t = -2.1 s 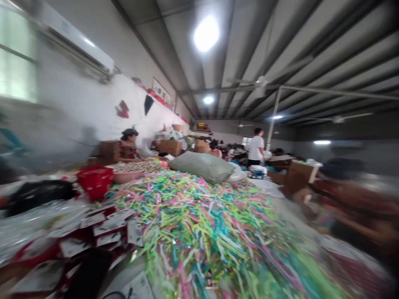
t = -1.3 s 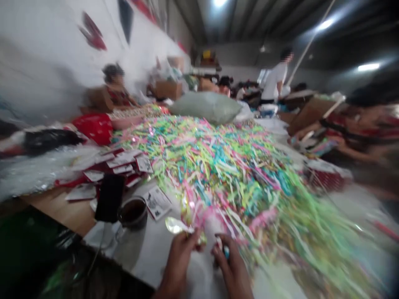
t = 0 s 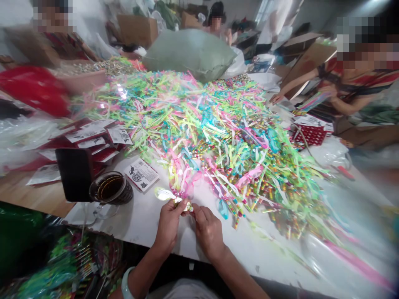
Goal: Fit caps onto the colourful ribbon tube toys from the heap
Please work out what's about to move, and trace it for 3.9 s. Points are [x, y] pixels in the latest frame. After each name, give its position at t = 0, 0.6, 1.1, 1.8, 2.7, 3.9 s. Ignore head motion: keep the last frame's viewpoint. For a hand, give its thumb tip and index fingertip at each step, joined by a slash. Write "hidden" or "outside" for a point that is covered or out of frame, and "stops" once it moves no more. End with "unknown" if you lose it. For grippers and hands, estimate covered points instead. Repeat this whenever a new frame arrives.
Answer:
yellow ribbon tube toy: [176, 200] [177, 196] [185, 194] [174, 173] hidden hidden
left hand: [188, 199]/[188, 205] [187, 195]/[187, 203] [192, 194]/[193, 200] [188, 186]/[191, 187] [191, 194]/[190, 196] [193, 196]/[192, 200]
right hand: [198, 214]/[191, 204] [196, 212]/[190, 202] [198, 206]/[192, 206] [245, 183]/[246, 173] [203, 209]/[202, 204] [201, 212]/[200, 211]

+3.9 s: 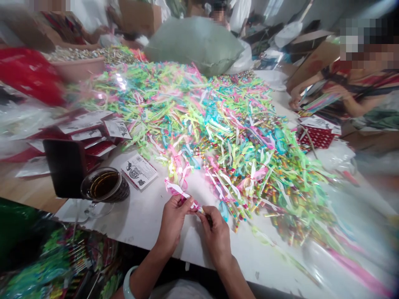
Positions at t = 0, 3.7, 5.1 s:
pink ribbon tube toy: [185, 198] [178, 195] [175, 165]
left hand: [193, 197]/[192, 201] [194, 196]/[193, 210] [182, 168]/[172, 163]
right hand: [201, 214]/[200, 212] [204, 205]/[199, 204] [230, 182]/[224, 170]

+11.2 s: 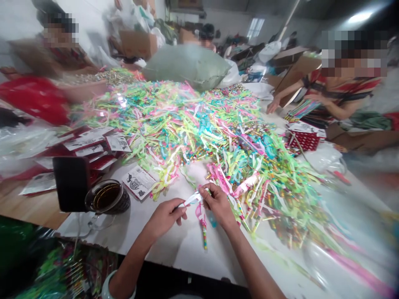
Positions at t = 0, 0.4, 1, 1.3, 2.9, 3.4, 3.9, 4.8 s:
blue ribbon tube toy: [193, 199] [178, 199] [177, 196] [175, 194] hidden hidden hidden hidden
black smartphone: [72, 184] [72, 184] [72, 184] [72, 184] hidden hidden [170, 194] [173, 200]
left hand: [188, 206]/[190, 208] [188, 196]/[191, 194] [185, 192]/[189, 194] [185, 192]/[188, 194] unknown
right hand: [202, 187]/[202, 191] [195, 198]/[195, 197] [198, 206]/[193, 199] [198, 206]/[192, 194] unknown

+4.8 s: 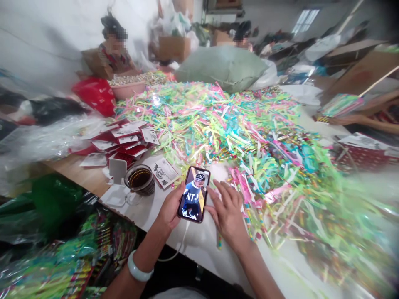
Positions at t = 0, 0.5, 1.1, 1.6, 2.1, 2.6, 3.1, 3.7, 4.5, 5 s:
black smartphone: [194, 194] [195, 194] [195, 195] [195, 195] [199, 201] [194, 196] [196, 199] [193, 194] stops
left hand: [186, 182]/[194, 179] [186, 182]/[196, 183] [187, 183]/[196, 183] [188, 182]/[198, 184] [193, 186]/[201, 186] [186, 183]/[194, 181] [189, 186]/[196, 185] [185, 182]/[193, 181] [189, 184]/[196, 184] [188, 183]/[197, 187]
right hand: [206, 209]/[207, 191] [195, 230]/[195, 218] [195, 228]/[194, 216] [210, 220]/[208, 207] [200, 202]/[205, 190] [206, 210]/[209, 199] [209, 205]/[212, 194] [204, 226]/[203, 215] [213, 209]/[216, 199] [195, 241]/[192, 231]

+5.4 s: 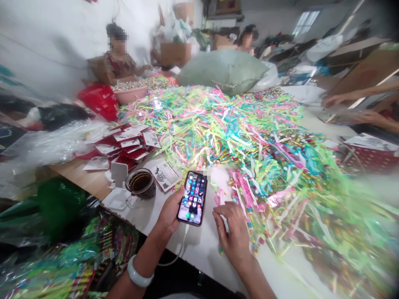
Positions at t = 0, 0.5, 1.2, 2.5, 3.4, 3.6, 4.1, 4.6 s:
black smartphone: [193, 198] [193, 198] [193, 199] [194, 201] [169, 220] [163, 224] [161, 227] [162, 229]
right hand: [216, 216]/[213, 209] [206, 220]/[205, 210] [199, 226]/[197, 214] [211, 206]/[215, 195] [200, 220]/[198, 210] [186, 221]/[186, 208] [183, 223]/[182, 210] [184, 226]/[183, 210]

